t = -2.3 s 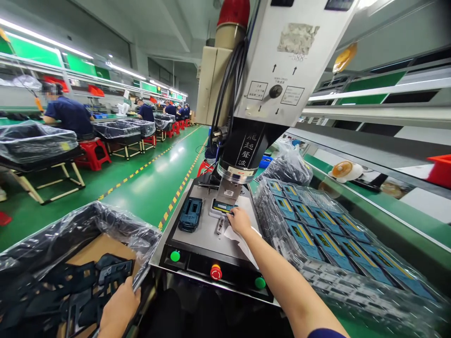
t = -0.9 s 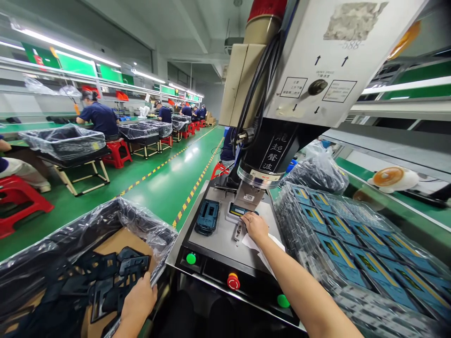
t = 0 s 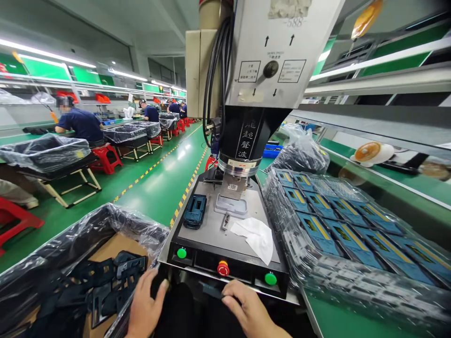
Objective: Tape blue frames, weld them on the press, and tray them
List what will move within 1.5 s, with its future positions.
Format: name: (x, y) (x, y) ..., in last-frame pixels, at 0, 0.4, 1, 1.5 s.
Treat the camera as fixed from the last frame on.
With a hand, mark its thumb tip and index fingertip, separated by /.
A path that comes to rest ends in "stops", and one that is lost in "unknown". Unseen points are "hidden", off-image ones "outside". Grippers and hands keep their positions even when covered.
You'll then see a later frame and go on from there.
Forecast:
blue plastic frame: (214, 292) (214, 327) stops
left hand: (161, 282)/(158, 272) (205, 311)/(203, 310) (205, 303)/(202, 314) (216, 316)/(195, 284)
right hand: (224, 296)/(225, 306) (218, 312)/(223, 326) (223, 314)/(220, 314) (221, 306)/(216, 312)

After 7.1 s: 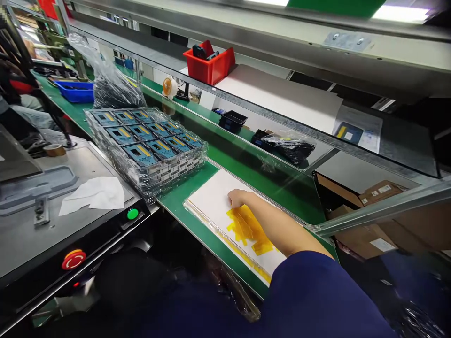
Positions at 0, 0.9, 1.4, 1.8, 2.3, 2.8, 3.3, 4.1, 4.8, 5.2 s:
blue plastic frame: hidden outside outside outside outside (72, 327) (87, 312) (71, 320) (58, 329) (53, 249)
yellow tape strip: hidden (160, 223) (121, 278) (119, 285) (90, 282) (51, 320) (65, 319) (58, 332) outside (37, 263)
right hand: (230, 205)/(233, 204) (159, 215)/(155, 212) (120, 267)/(117, 265) (117, 273)/(116, 272) (99, 260)/(102, 259) (89, 312)/(61, 331) (90, 327)/outside outside/(79, 334) (96, 335)/(68, 302) (89, 247)/(49, 228)

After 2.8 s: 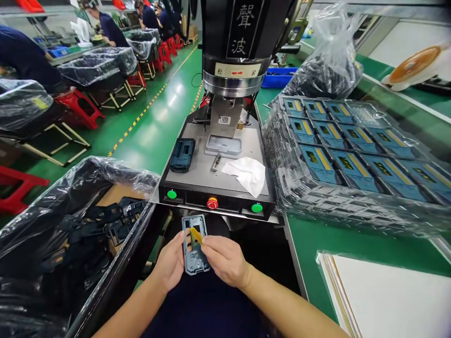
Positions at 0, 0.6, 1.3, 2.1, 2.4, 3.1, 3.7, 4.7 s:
blue plastic frame: (195, 244) (203, 246) (197, 239) (191, 236) (211, 193) (225, 142) (225, 142) (221, 143)
yellow tape strip: (197, 236) (196, 237) (192, 239) (186, 237) (207, 196) (223, 145) (223, 146) (219, 146)
left hand: (188, 232)/(194, 228) (197, 237)/(202, 232) (192, 237)/(195, 225) (186, 233)/(188, 220) (167, 218)/(162, 210) (146, 222)/(144, 222) stops
right hand: (209, 256)/(199, 250) (202, 260)/(195, 258) (196, 271)/(195, 253) (199, 265)/(201, 229) (228, 212)/(222, 181) (236, 153)/(232, 139) (234, 149)/(232, 144) (218, 154)/(222, 146)

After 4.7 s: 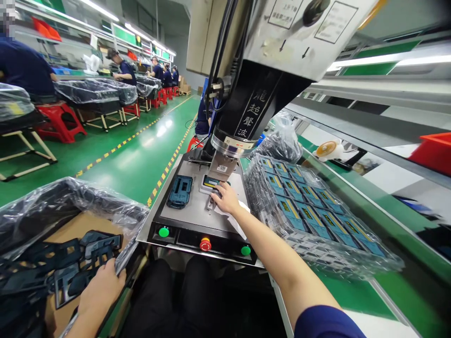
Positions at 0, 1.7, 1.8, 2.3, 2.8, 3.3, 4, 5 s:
left hand: (121, 266)/(118, 264) (124, 262)/(123, 259) (124, 261)/(124, 260) (124, 261)/(125, 258) (123, 262)/(124, 258) (123, 262)/(124, 258) (123, 262)/(125, 256) (123, 261)/(124, 252)

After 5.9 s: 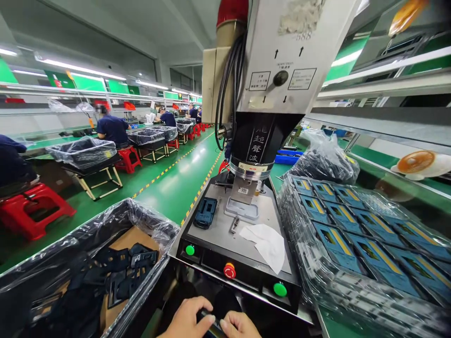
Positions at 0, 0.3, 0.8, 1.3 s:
blue plastic frame: (214, 326) (213, 336) (214, 334) (220, 330)
yellow tape strip: (215, 328) (214, 328) (215, 325) (218, 318)
left hand: (212, 321)/(211, 305) (207, 321)/(207, 314) (205, 316)/(207, 302) (213, 309)/(210, 295)

